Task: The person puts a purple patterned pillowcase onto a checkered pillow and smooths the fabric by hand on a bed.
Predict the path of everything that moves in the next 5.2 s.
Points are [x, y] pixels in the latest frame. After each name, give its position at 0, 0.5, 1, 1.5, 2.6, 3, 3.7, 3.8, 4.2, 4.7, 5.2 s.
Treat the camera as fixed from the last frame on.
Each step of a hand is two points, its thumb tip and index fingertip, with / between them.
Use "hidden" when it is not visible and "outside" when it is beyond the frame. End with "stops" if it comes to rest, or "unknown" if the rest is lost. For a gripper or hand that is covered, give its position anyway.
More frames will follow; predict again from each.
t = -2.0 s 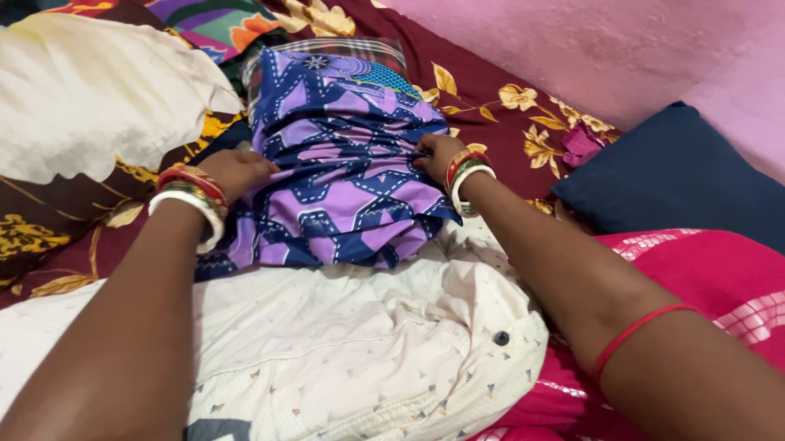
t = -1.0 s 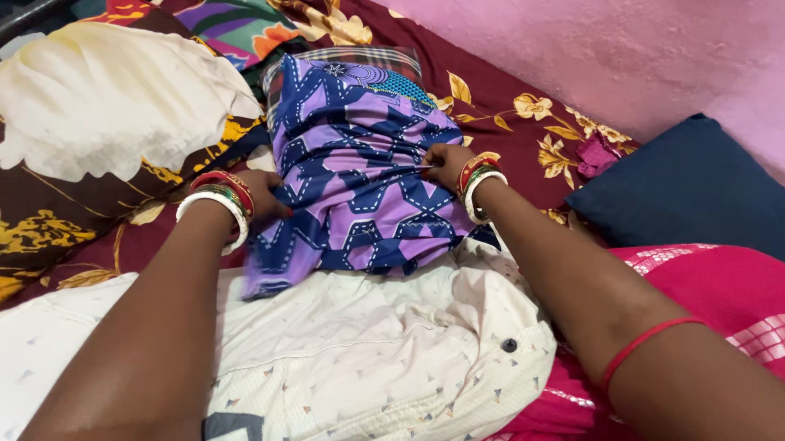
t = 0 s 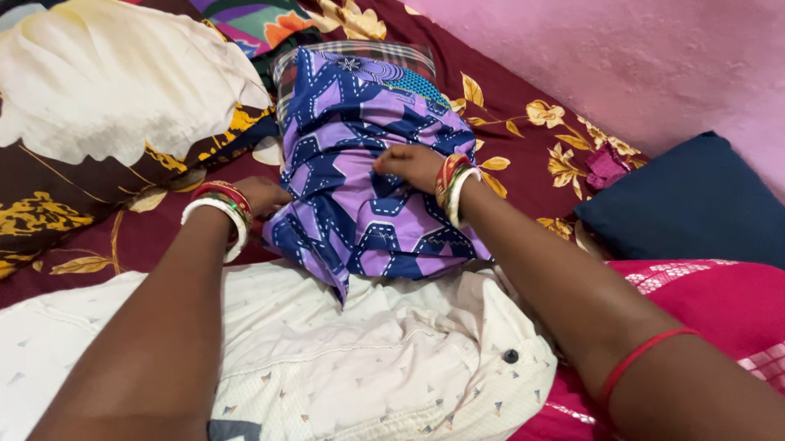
purple patterned pillowcase: [373, 174] [371, 169] [369, 167] [374, 164] [368, 169] [365, 158] [365, 154] [367, 156] [356, 151] [341, 145] [354, 152]
left hand: [288, 210]/[295, 208] [273, 165]/[263, 168] [256, 147]/[247, 153] [396, 221]/[395, 182] [413, 201]/[402, 196] [412, 220]/[413, 170] [425, 227]/[416, 167] [427, 237]/[421, 170] [396, 209]/[369, 145] [374, 188]/[347, 132] [375, 186]/[367, 154]
right hand: [380, 174]/[376, 171] [363, 174]/[367, 165] [396, 167]/[400, 155] [438, 194]/[441, 170] [434, 197]/[442, 181] [448, 213]/[440, 182] [457, 180]/[452, 172] [456, 181]/[453, 172] [408, 127]/[411, 118] [416, 112]/[414, 101] [448, 168]/[448, 160]

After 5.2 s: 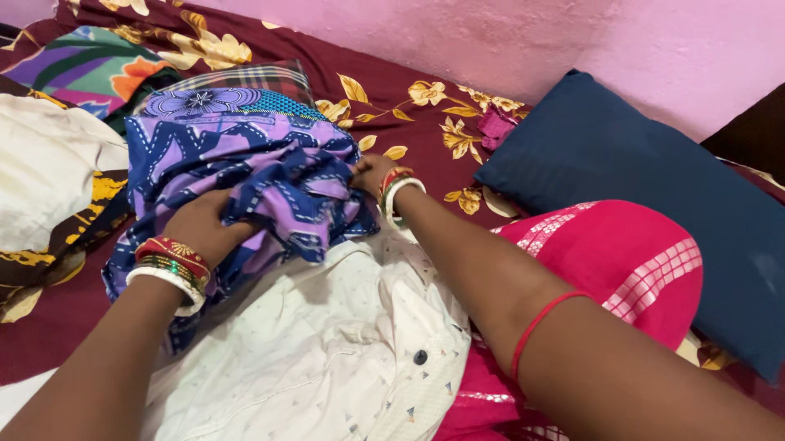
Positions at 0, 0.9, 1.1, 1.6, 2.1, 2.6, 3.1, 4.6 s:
purple patterned pillowcase: [239, 196] [243, 212] [240, 211] [242, 210] [237, 207] [237, 201] [239, 196] [270, 225]
checkered pillow: [245, 80] [245, 80] [245, 80] [245, 80] [245, 80] [245, 80] [245, 80] [217, 97]
left hand: [262, 228]/[249, 196] [258, 195]/[244, 195] [266, 201]/[256, 188] [256, 206]/[248, 186] [198, 187]/[192, 184] [262, 214]/[249, 214] [179, 203]/[171, 209] [190, 154]/[164, 140]
right hand: [348, 181]/[347, 173] [327, 182]/[329, 183] [330, 181]/[336, 180] [307, 187]/[317, 185] [310, 184]/[302, 167] [321, 161]/[325, 156] [297, 180]/[302, 172] [300, 125]/[297, 110]

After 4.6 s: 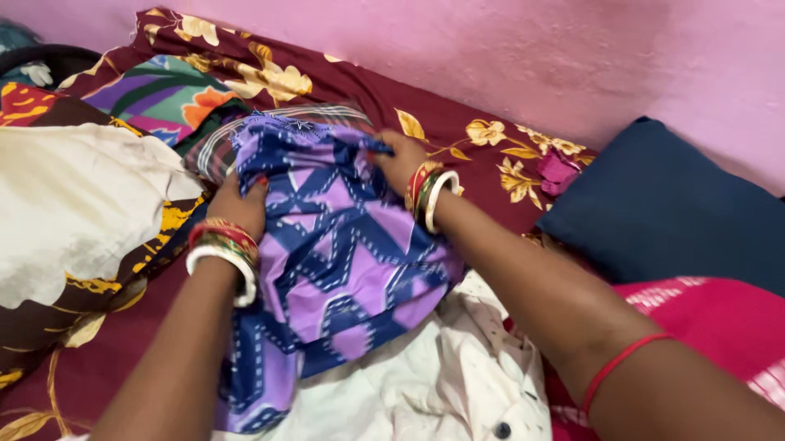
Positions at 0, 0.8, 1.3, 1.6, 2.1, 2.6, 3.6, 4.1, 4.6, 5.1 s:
purple patterned pillowcase: [331, 251] [341, 283] [362, 296] [372, 295] [363, 314] [362, 304] [363, 309] [361, 295] [368, 295] [360, 295]
checkered pillow: [288, 123] [269, 142] [310, 153] [333, 159] [369, 169] [372, 168] [379, 165] stops
left hand: [264, 178]/[239, 163] [285, 233]/[255, 210] [258, 206]/[250, 195] [261, 229]/[253, 200] [250, 210]/[244, 193] [266, 172]/[263, 145] [332, 221]/[311, 195] [326, 202]/[301, 183] [319, 200]/[290, 178] [310, 198]/[274, 182]
right hand: [368, 153]/[365, 139] [368, 203]/[389, 173] [388, 188]/[392, 174] [403, 196]/[408, 158] [363, 197]/[371, 178] [347, 178]/[356, 146] [340, 211]/[337, 197] [337, 197]/[346, 182] [342, 199]/[346, 178] [370, 204]/[376, 180]

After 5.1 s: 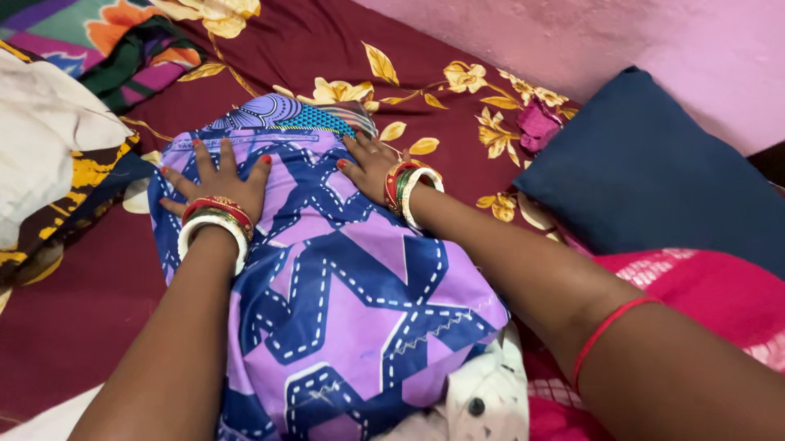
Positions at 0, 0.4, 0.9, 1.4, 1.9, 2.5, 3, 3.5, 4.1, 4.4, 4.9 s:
purple patterned pillowcase: [331, 269] [326, 263] [339, 273] [339, 253] [326, 204] [297, 197] [292, 211] [284, 198] [229, 86] [254, 159] [184, 81]
checkered pillow: [350, 119] [350, 119] [346, 122] [340, 65] outside outside outside outside outside [245, 5] [315, 233]
left hand: [267, 160]/[221, 137] [254, 158]/[216, 139] [235, 165]/[180, 157] [248, 143]/[207, 131] [194, 53]/[156, 42] [149, 1]/outside [157, 65]/outside [119, 57]/outside outside [93, 106]/outside [164, 98]/[145, 29]
right hand: [341, 165]/[348, 136] [337, 158]/[348, 131] [328, 154]/[357, 111] [305, 140]/[333, 106] [306, 34]/[329, 26] [348, 10]/[377, 3] [336, 32]/outside [349, 35]/outside outside outside [294, 128]/[297, 117]

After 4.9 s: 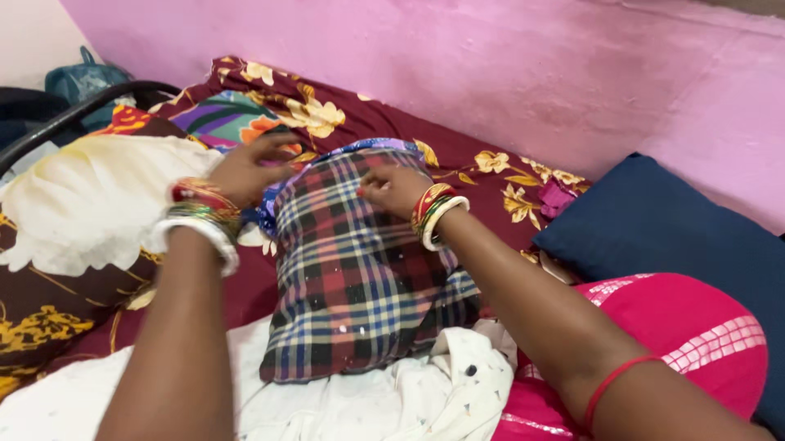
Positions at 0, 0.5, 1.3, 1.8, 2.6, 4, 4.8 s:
purple patterned pillowcase: [321, 163] [321, 163] [321, 163] [321, 163] [321, 158] [346, 196] [312, 202]
left hand: [296, 168]/[291, 135] [339, 225]/[328, 212] [334, 202]/[327, 193] [327, 201]/[322, 203] [326, 195]/[310, 190] [322, 253]/[324, 246] [384, 272]/[369, 280]
right hand: [361, 188]/[363, 183] [367, 218]/[372, 189] [366, 215]/[369, 192] [347, 200]/[349, 167] [354, 189]/[355, 173] [422, 227]/[408, 216] [387, 245]/[382, 225]

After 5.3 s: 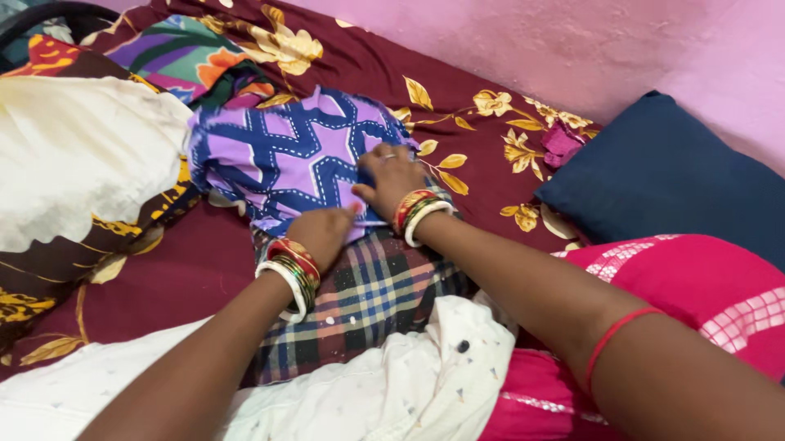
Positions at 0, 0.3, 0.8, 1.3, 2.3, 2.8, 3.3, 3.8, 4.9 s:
purple patterned pillowcase: [300, 162] [301, 146] [293, 147] [297, 137] [299, 111] [310, 131] [315, 124] [315, 124] [303, 112]
checkered pillow: [356, 292] [356, 292] [350, 280] [351, 269] [359, 233] [363, 243] [379, 233] [356, 205] [323, 229]
left hand: [361, 218]/[354, 233] [302, 174]/[283, 160] [285, 179]/[240, 175] [293, 194]/[238, 187] [306, 172]/[306, 169] [306, 202]/[310, 203] [386, 257]/[365, 192] [332, 199]/[335, 185] [361, 259]/[383, 181]
right hand: [351, 193]/[357, 176] [374, 165]/[404, 127] [375, 149]/[409, 126] [408, 158]/[413, 170] [387, 153]/[384, 140] [397, 216]/[394, 195] [379, 225]/[372, 192] [387, 213]/[367, 172] [383, 175]/[389, 160]

